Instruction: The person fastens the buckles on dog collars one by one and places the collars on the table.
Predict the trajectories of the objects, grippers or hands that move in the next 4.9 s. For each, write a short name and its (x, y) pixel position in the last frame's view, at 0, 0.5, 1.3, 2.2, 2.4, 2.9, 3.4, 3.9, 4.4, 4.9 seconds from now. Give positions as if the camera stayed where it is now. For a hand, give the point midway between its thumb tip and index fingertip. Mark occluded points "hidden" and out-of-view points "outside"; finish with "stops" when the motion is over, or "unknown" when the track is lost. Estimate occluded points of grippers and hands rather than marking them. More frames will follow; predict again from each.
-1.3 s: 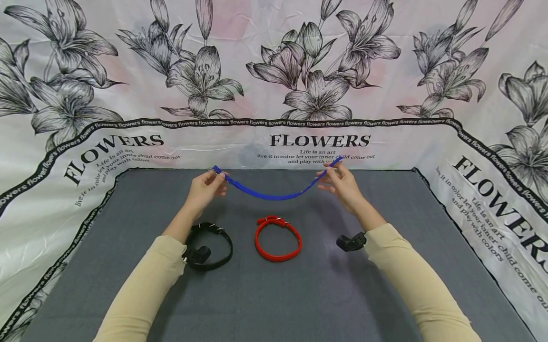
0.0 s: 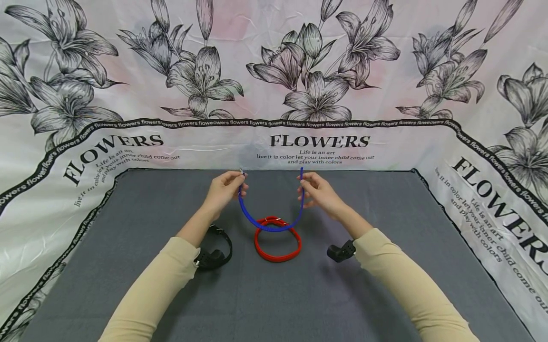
blue dog collar: (273, 229) (274, 238) (277, 246) (277, 247) (277, 247) (275, 246) (277, 244) stops
left hand: (250, 175) (260, 181) (274, 195) (278, 202) (278, 201) (275, 199) (277, 201) (276, 195) stops
right hand: (303, 179) (292, 190) (286, 202) (284, 203) (286, 203) (287, 205) (287, 204) (288, 203) (286, 202) (282, 200)

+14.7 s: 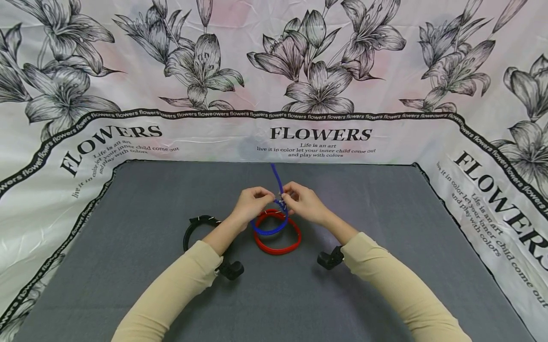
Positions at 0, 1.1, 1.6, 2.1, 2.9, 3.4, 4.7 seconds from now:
right hand: (285, 195) (283, 197) (287, 192) (287, 188) (287, 197) (287, 184) (289, 194)

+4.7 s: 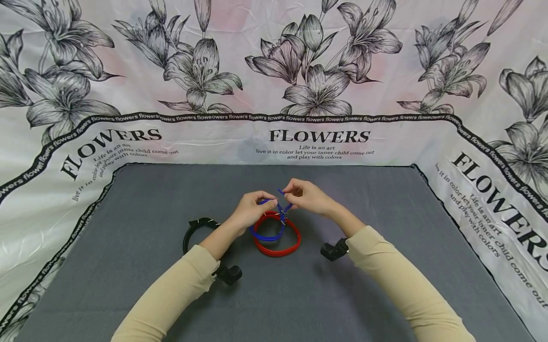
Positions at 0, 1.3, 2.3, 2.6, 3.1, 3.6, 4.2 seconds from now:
blue dog collar: (267, 239) (267, 239) (270, 238) (270, 236) (273, 238) (274, 228) (279, 227)
left hand: (282, 200) (281, 198) (282, 197) (280, 194) (284, 197) (277, 187) (277, 194)

